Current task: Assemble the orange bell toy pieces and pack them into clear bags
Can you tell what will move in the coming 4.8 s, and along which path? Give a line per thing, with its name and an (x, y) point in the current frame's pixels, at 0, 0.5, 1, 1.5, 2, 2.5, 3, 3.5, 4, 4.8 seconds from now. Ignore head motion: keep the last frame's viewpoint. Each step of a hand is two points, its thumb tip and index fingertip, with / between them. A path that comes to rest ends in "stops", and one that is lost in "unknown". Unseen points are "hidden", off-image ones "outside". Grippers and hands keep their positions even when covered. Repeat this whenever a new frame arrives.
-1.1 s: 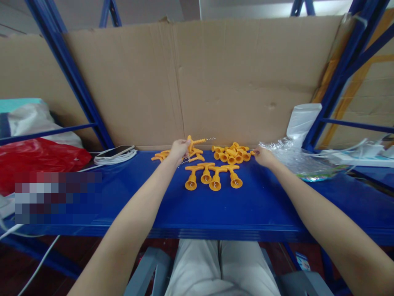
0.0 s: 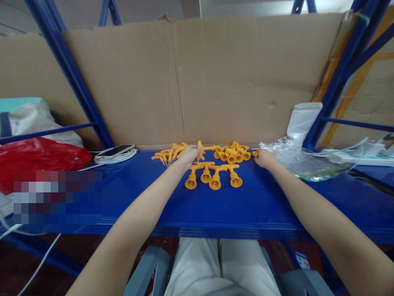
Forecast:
orange bell-shaped sleeve: (256, 154) (252, 143) (233, 150) (231, 150) (231, 148) (230, 149) (228, 149) stops
right hand: (257, 157)/(257, 154) (251, 148)/(250, 141) (236, 154)/(231, 145) (234, 154)/(229, 146) (235, 153)/(231, 144) (234, 154)/(228, 146) (232, 154)/(227, 145) (230, 153)/(228, 146) (231, 145)/(231, 152) (229, 147)/(228, 150)

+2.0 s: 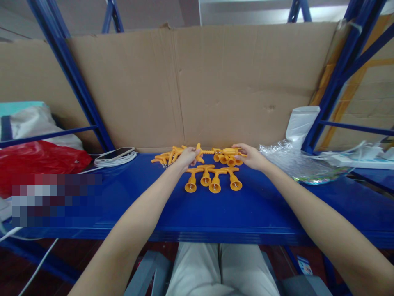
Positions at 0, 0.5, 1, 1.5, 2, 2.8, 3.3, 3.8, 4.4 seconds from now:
right hand: (235, 156)/(230, 147) (233, 157)/(228, 149) (232, 157)/(227, 148) (230, 156)/(228, 149) (231, 148)/(230, 155) (229, 150)/(228, 153) (229, 149)/(231, 157) (234, 144)/(234, 153) (231, 145)/(233, 158)

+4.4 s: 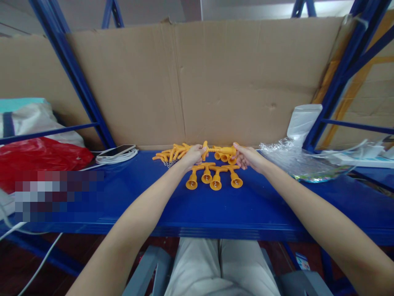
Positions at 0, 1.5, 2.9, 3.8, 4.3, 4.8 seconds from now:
right hand: (232, 143)/(234, 156) (229, 150)/(232, 150) (227, 146)/(231, 157) (225, 148)/(231, 154) (227, 143)/(232, 158) (225, 148)/(227, 146)

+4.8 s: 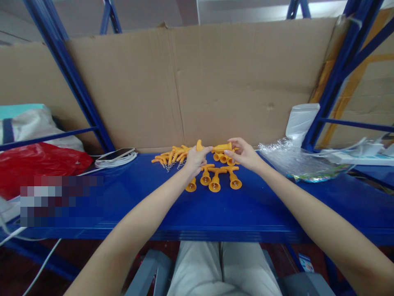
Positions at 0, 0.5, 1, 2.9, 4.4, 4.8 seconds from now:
orange bell-shaped sleeve: (223, 147) (224, 150) (224, 149) (230, 152) (225, 150) (225, 149)
right hand: (224, 149)/(226, 147) (225, 153)/(227, 150) (225, 151)/(228, 151) (228, 142)/(232, 153) (225, 154)/(225, 151) (226, 151)/(224, 152)

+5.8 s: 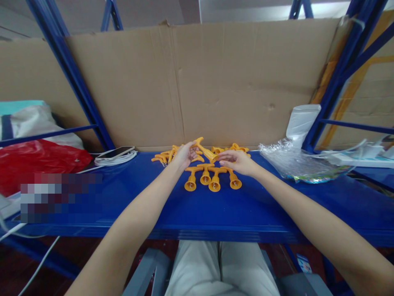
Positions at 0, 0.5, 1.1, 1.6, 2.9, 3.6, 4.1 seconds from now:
orange T-handle with metal screw: (198, 144) (185, 155) (185, 166) stops
orange bell-shaped sleeve: (209, 155) (176, 168) (182, 177) stops
left hand: (196, 143)/(196, 144) (188, 151)/(184, 153) (186, 161)/(185, 161) (186, 166)/(185, 164) (199, 156)/(196, 151) (191, 153)/(188, 146) (187, 142)/(181, 134)
right hand: (220, 163)/(216, 157) (226, 158)/(222, 157) (231, 166)/(231, 169) (227, 170)/(226, 170) (223, 156)/(227, 149) (225, 156)/(229, 147) (273, 158)/(278, 155)

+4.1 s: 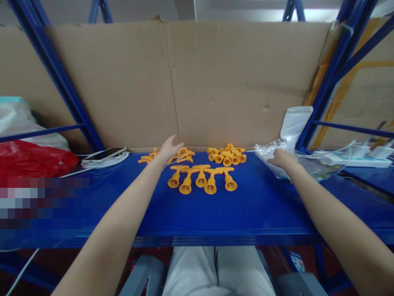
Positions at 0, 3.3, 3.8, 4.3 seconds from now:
stack of clear plastic bags: (295, 163) hidden (136, 160) (136, 159)
single clear plastic bag: hidden (273, 157) (272, 155) (272, 148)
right hand: (268, 159)/(273, 156) (277, 142)/(278, 143) (276, 144)/(277, 144) (270, 141)/(270, 142)

